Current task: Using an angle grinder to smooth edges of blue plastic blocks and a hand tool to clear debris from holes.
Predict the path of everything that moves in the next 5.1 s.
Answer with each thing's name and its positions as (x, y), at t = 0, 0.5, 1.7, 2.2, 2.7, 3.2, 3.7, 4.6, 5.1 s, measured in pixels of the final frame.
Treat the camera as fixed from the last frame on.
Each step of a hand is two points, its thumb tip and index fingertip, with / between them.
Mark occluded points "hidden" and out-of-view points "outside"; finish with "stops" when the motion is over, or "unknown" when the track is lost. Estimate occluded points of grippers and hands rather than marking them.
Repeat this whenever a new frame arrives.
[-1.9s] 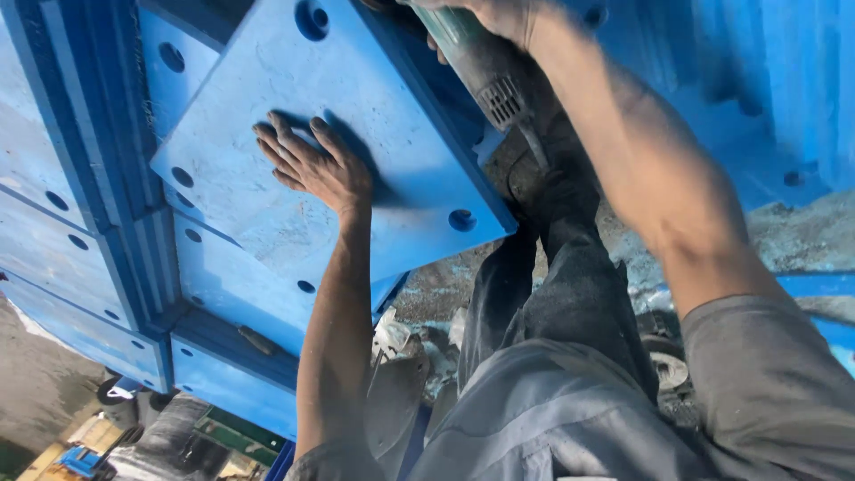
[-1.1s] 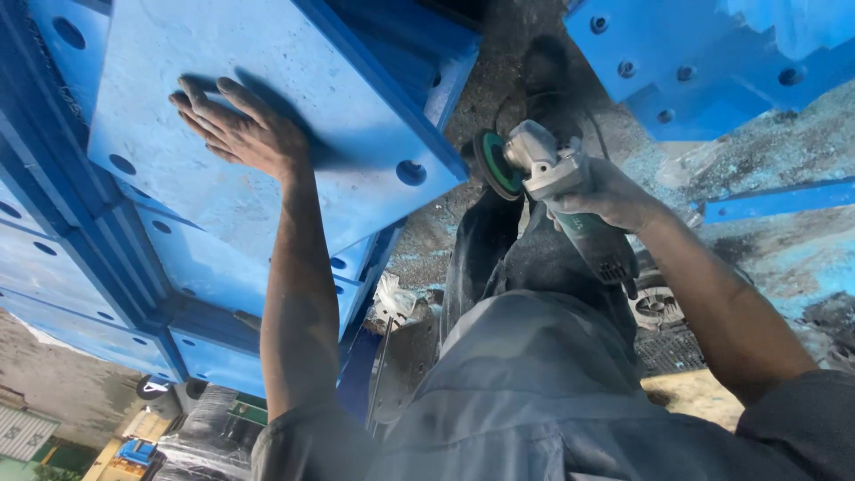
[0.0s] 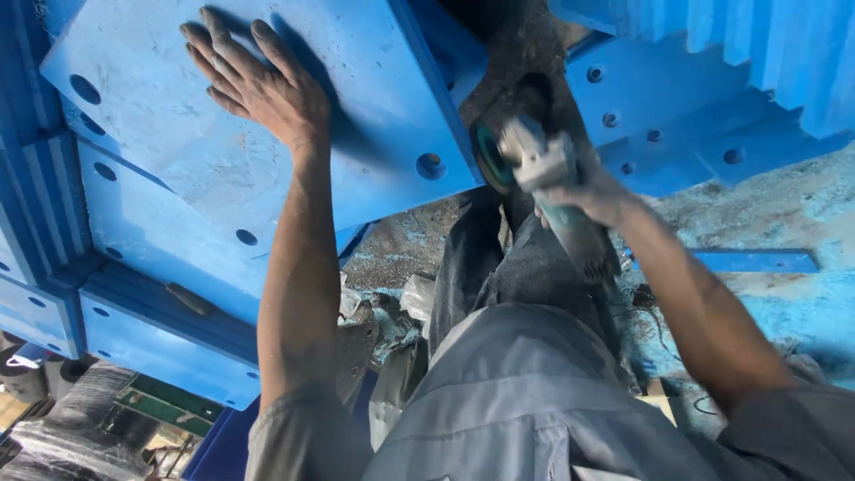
green and grey angle grinder: (556, 190) (637, 240) (592, 249) (584, 248) (551, 135) outside (537, 143) (620, 243) (649, 225)
smudged blue plastic plate with corner holes: (261, 87) (262, 117) (334, 141) (342, 136) (319, 126) (307, 109) (325, 130) (330, 130) (302, 103)
left hand: (266, 38)/(206, 15) outside (409, 162)/(404, 139) (331, 87)/(295, 74) (325, 126)/(297, 104) (329, 140)/(307, 119) (326, 123)/(303, 101) (246, 55)/(191, 54) (175, 2)/(132, 36)
right hand: (546, 198)/(532, 172) (634, 253)/(615, 228) (577, 286)/(588, 231) (566, 278)/(586, 229) (529, 174)/(552, 112) outside (517, 181)/(528, 123) (616, 265)/(609, 233) (646, 247)/(634, 216)

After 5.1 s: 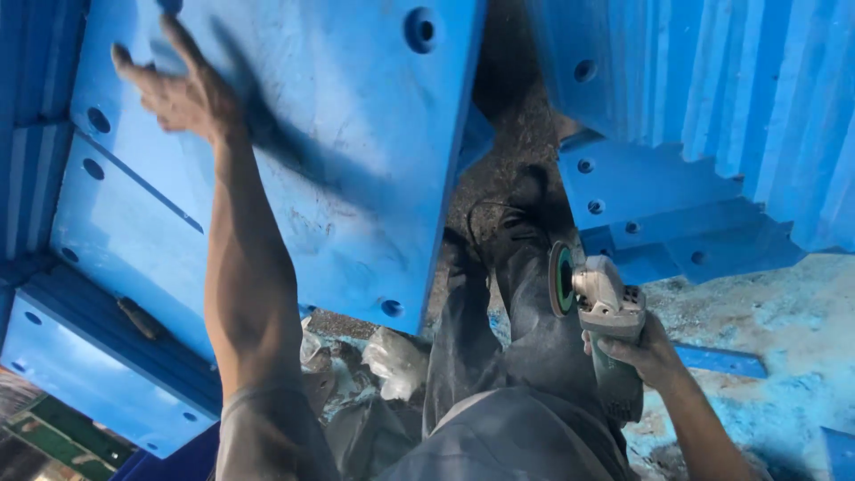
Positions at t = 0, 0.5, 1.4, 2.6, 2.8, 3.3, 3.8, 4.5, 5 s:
green and grey angle grinder: (612, 325) (614, 309) (561, 234) (608, 403) outside outside outside (54, 425) outside
smudged blue plastic plate with corner holes: (287, 147) (295, 155) (314, 175) (289, 212) (244, 203) (244, 203) (244, 203) (244, 203) (239, 177)
right hand: (606, 347)/(598, 311) (608, 337)/(604, 299) (553, 276)/(538, 245) (587, 352)/(584, 315) (633, 381)/(623, 335) (350, 424)/(347, 351) (181, 396)/(200, 358) (568, 263)/(580, 239) (456, 123)/(475, 113)

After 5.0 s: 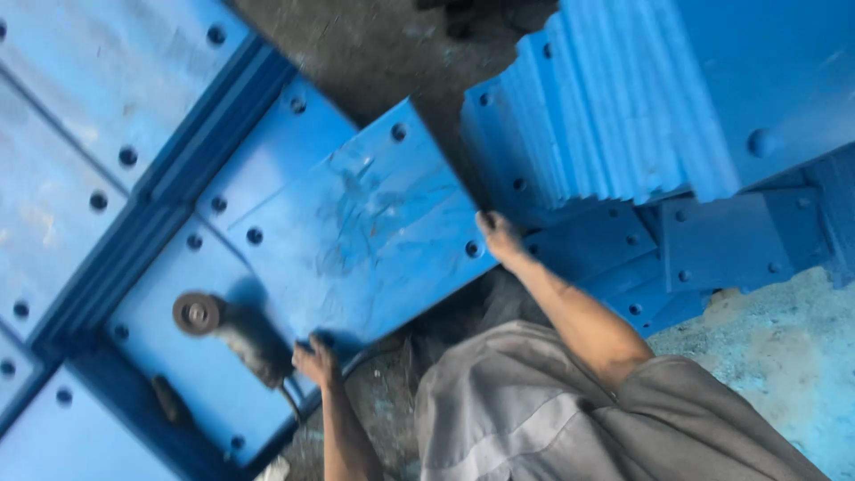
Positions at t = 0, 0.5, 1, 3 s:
smudged blue plastic plate with corner holes: (363, 234) (386, 237) (518, 230) hidden
left hand: (314, 333)/(294, 342) (274, 300)/(285, 305) (314, 247)/(330, 239) (245, 393)/(210, 404)
right hand: (482, 214)/(486, 218) (501, 216)/(516, 222) (653, 259)/(658, 265) (484, 263)/(483, 248)

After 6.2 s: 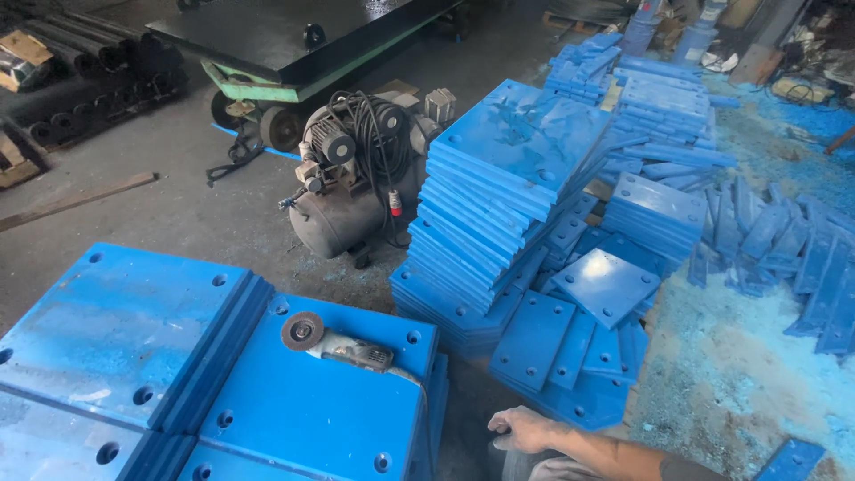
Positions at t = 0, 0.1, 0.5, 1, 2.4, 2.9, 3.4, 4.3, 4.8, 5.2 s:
right hand: (496, 447)/(491, 428) (480, 451)/(474, 432) outside outside outside outside outside outside outside outside

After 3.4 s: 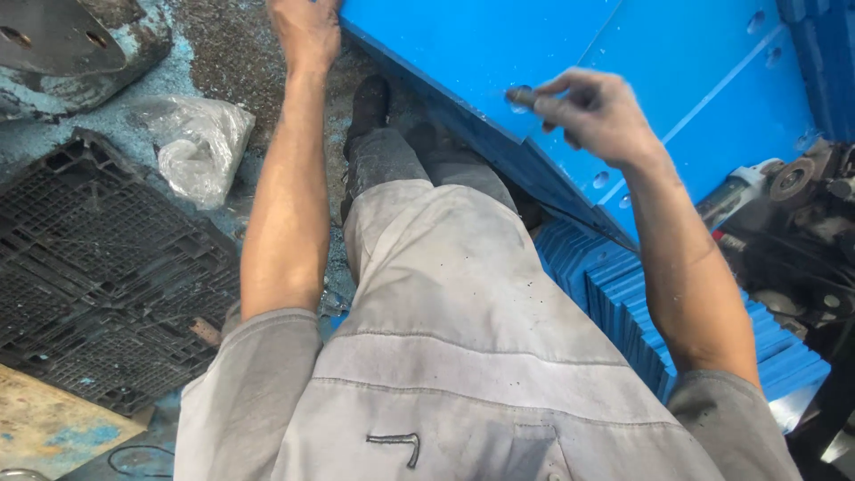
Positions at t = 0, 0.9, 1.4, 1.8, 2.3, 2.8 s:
clean blue plastic plate with corner holes: (481, 40) outside outside outside outside (553, 43)
small brown deburring tool: (537, 100) outside (407, 23) outside (507, 66) (590, 115)
left hand: outside/(318, 6) (402, 40)/outside (396, 40)/(336, 3) (396, 31)/outside outside (352, 7)/outside
right hand: (535, 109)/(540, 99) outside (405, 33)/(401, 21) outside (515, 64)/(513, 56) (568, 107)/(576, 113)

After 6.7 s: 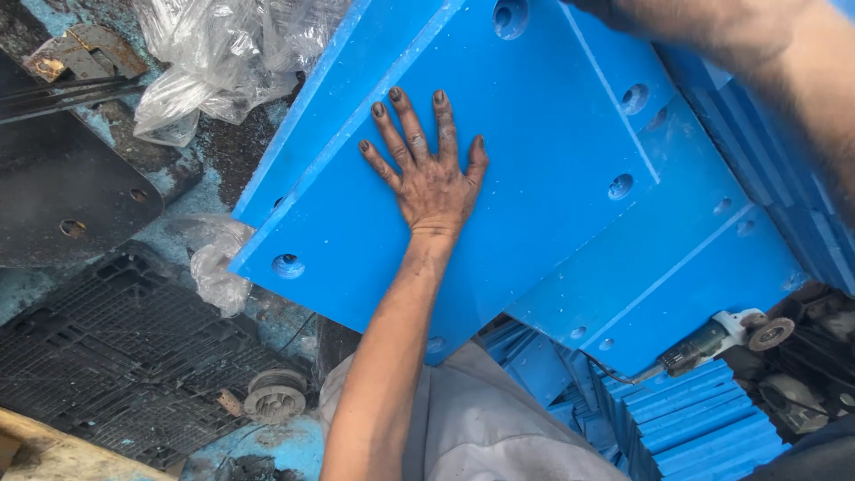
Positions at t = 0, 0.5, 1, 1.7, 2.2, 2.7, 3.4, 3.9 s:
clean blue plastic plate with corner holes: (448, 180) (445, 175) (477, 191) (489, 192) (525, 235) (581, 244) (566, 203) (495, 197)
small brown deburring tool: hidden hidden (567, 23) (533, 288) (525, 266) hidden hidden (527, 196)
left hand: (482, 138)/(439, 96) (482, 135)/(439, 93) (489, 140)/(445, 94) (487, 143)/(459, 94) (429, 293)/(433, 274) (483, 354)/(506, 341) (483, 319)/(489, 303) (416, 336)/(422, 326)

